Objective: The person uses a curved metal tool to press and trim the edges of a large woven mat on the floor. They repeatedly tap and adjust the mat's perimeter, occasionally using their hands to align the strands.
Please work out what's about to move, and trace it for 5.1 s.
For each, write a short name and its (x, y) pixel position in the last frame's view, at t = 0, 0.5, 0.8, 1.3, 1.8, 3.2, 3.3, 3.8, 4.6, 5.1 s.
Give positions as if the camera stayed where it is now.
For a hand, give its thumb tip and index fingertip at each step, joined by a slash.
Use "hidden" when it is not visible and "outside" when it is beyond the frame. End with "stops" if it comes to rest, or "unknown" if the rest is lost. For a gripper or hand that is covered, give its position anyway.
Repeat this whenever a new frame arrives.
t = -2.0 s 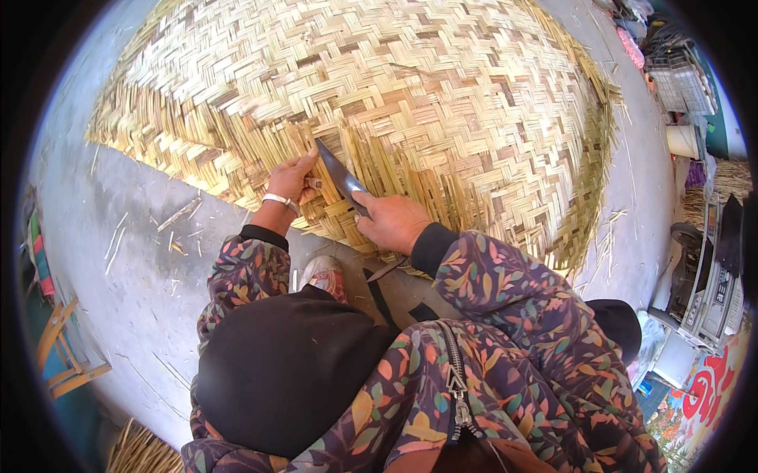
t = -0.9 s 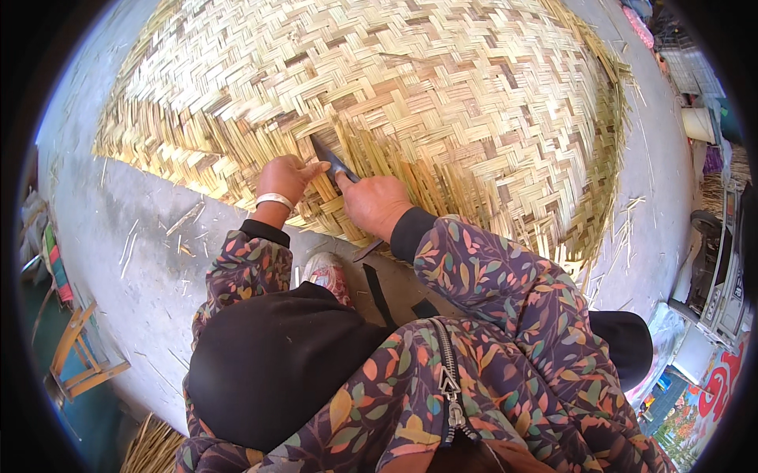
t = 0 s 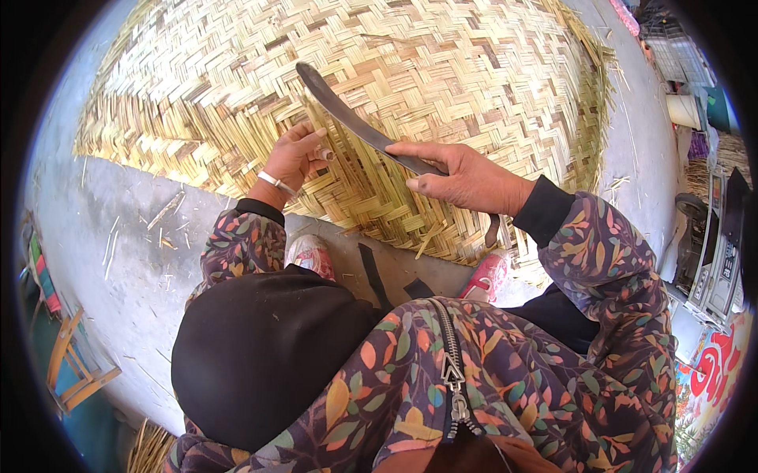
curved metal blade tool: (372, 137) (370, 154) (368, 154) (363, 152) (358, 184) (344, 172) (344, 171) (345, 167) (406, 147) (405, 181)
left hand: (324, 131)/(329, 127) (326, 160)/(320, 168) (327, 150)/(324, 154) (328, 156)/(327, 159) (319, 157)/(319, 163) (321, 159)/(313, 168) (321, 161)/(315, 170) (326, 152)/(314, 168) (336, 146)/(333, 143) (322, 115)/(316, 126)
right hand: (412, 184)/(388, 149) (409, 198)/(387, 167) (407, 199)/(386, 169) (404, 199)/(382, 167) (398, 212)/(380, 198) (362, 200)/(353, 174) (363, 201)/(353, 174) (364, 199)/(352, 170) (454, 202)/(428, 170) (469, 210)/(438, 183)

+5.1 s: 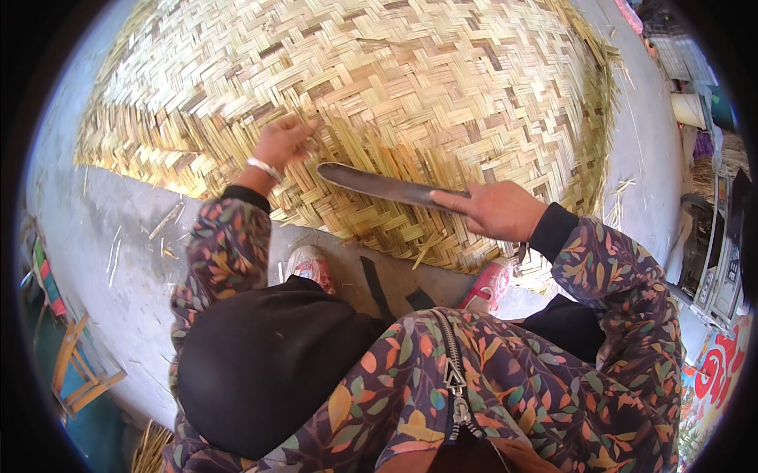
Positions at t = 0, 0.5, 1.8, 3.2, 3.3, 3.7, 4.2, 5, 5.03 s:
curved metal blade tool: (403, 192) (381, 152) (385, 199) (377, 187) (395, 193) (422, 164) (403, 186) (391, 198) (390, 197)
left hand: (318, 124)/(313, 135) (319, 121)/(309, 119) (331, 168)/(330, 177) (346, 172)/(325, 185) (346, 172)/(320, 183) (353, 154)/(350, 150) (368, 176)/(366, 180) (338, 160)/(342, 169) (338, 160)/(342, 169)
right hand: (469, 220)/(436, 193) (430, 175)/(413, 151) (420, 234)/(408, 210) (403, 222)/(391, 194) (438, 234)/(423, 210) (463, 217)/(445, 185) (449, 232)/(428, 203) (423, 236)/(412, 209) (420, 236)/(410, 208)

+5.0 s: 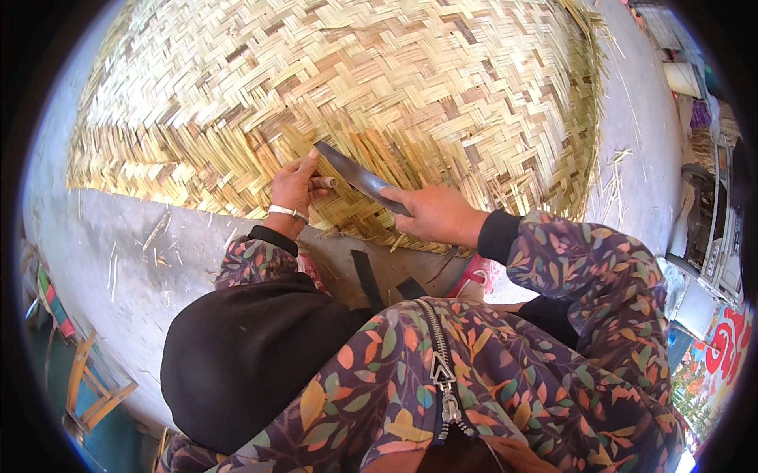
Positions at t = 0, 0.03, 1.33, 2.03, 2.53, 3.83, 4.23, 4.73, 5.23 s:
curved metal blade tool: (368, 184) (367, 184) (421, 163) (395, 194) (402, 191) (384, 183) (382, 179) (383, 178) (381, 171)
left hand: (312, 152)/(317, 161) (312, 152)/(317, 161) (332, 159)/(319, 163) (350, 164)/(348, 172) (342, 170)/(338, 179) (343, 159)/(340, 173) (369, 185)/(367, 200) (353, 157)/(339, 177) (355, 178)/(334, 189)
right hand: (404, 221)/(392, 194) (401, 222)/(390, 194) (480, 217)/(456, 183) (451, 236)/(422, 207) (440, 223)/(425, 201) (405, 213)/(390, 181) (407, 211)/(390, 183) (408, 212)/(388, 180) (404, 200)/(384, 173)

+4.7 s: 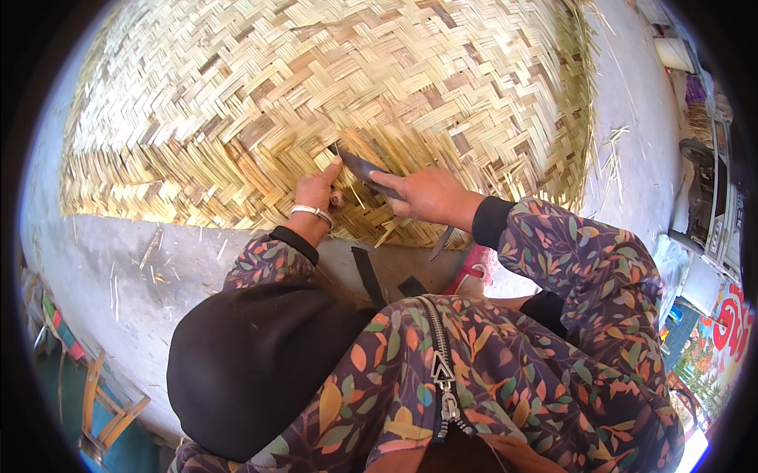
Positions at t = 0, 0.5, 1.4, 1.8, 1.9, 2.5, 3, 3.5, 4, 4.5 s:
curved metal blade tool: (370, 175) (368, 168) (463, 170) (360, 183) (345, 186) (246, 152) (221, 87) (509, 106) (373, 67) (365, 65)
left hand: (337, 155)/(324, 177) (341, 177)/(321, 191) (338, 161)/(334, 176) (293, 215)/(289, 214) (301, 225)/(292, 226) (220, 202)/(213, 211) (183, 106)/(172, 114) (240, 100)/(229, 115) (333, 236)/(313, 234) (341, 228)/(323, 219)
right hand: (399, 208)/(375, 176) (393, 196)/(370, 169) (523, 203)/(491, 177) (429, 169)/(389, 175) (408, 159)/(378, 174) (286, 116)/(260, 136) (256, 77)/(243, 82) (520, 139)/(514, 99) (413, 87)/(394, 59) (410, 85)/(390, 59)

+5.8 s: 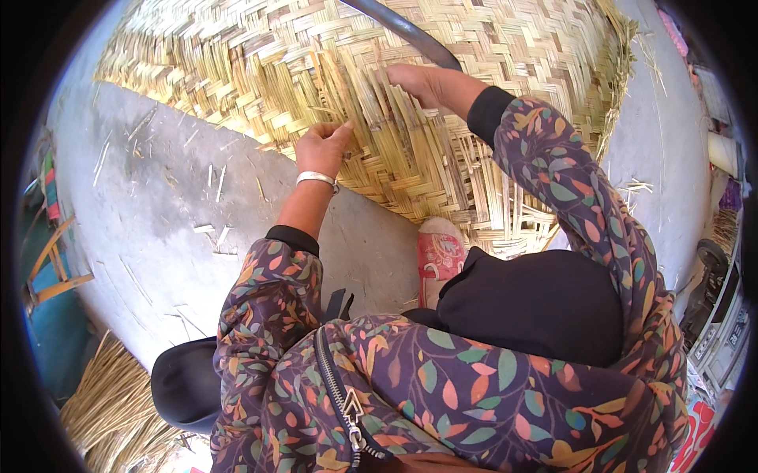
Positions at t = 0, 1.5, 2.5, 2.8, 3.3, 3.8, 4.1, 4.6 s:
left hand: (351, 121)/(341, 132) (315, 131)/(310, 140) (335, 127)/(335, 121) (334, 126)/(334, 121) (335, 123)/(335, 126) (334, 148)/(332, 151) (336, 150)/(334, 155) (338, 155)/(337, 153)
right hand: (367, 83)/(361, 100) (358, 102)/(348, 113) (375, 108)/(367, 108) (377, 110)/(368, 110) (378, 109)/(371, 108) (392, 92)/(387, 95) (380, 72)/(384, 73) (349, 154)/(349, 148)

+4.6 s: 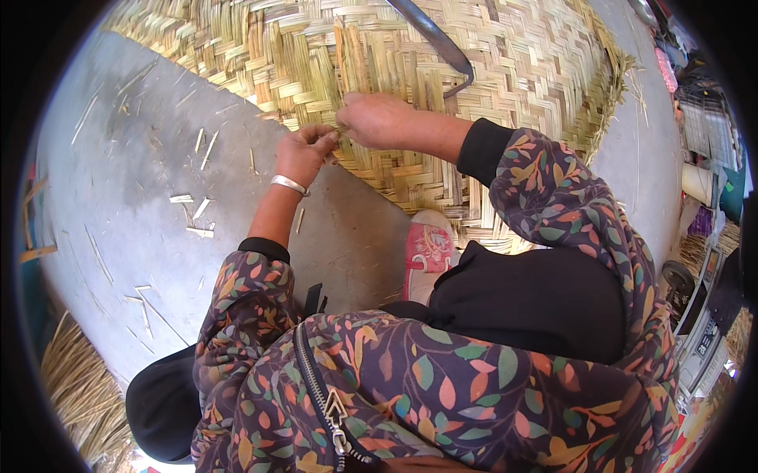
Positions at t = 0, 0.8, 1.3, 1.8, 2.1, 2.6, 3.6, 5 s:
left hand: (336, 133)/(334, 132) (356, 162)/(344, 147) (367, 171)/(352, 146) (359, 164)/(345, 133) (363, 164)/(346, 131) (370, 168)/(348, 135) (374, 171)/(355, 139) (359, 131)/(351, 135)
right hand: (349, 133)/(349, 127) (358, 129)/(362, 129) (368, 130)/(374, 129) stops

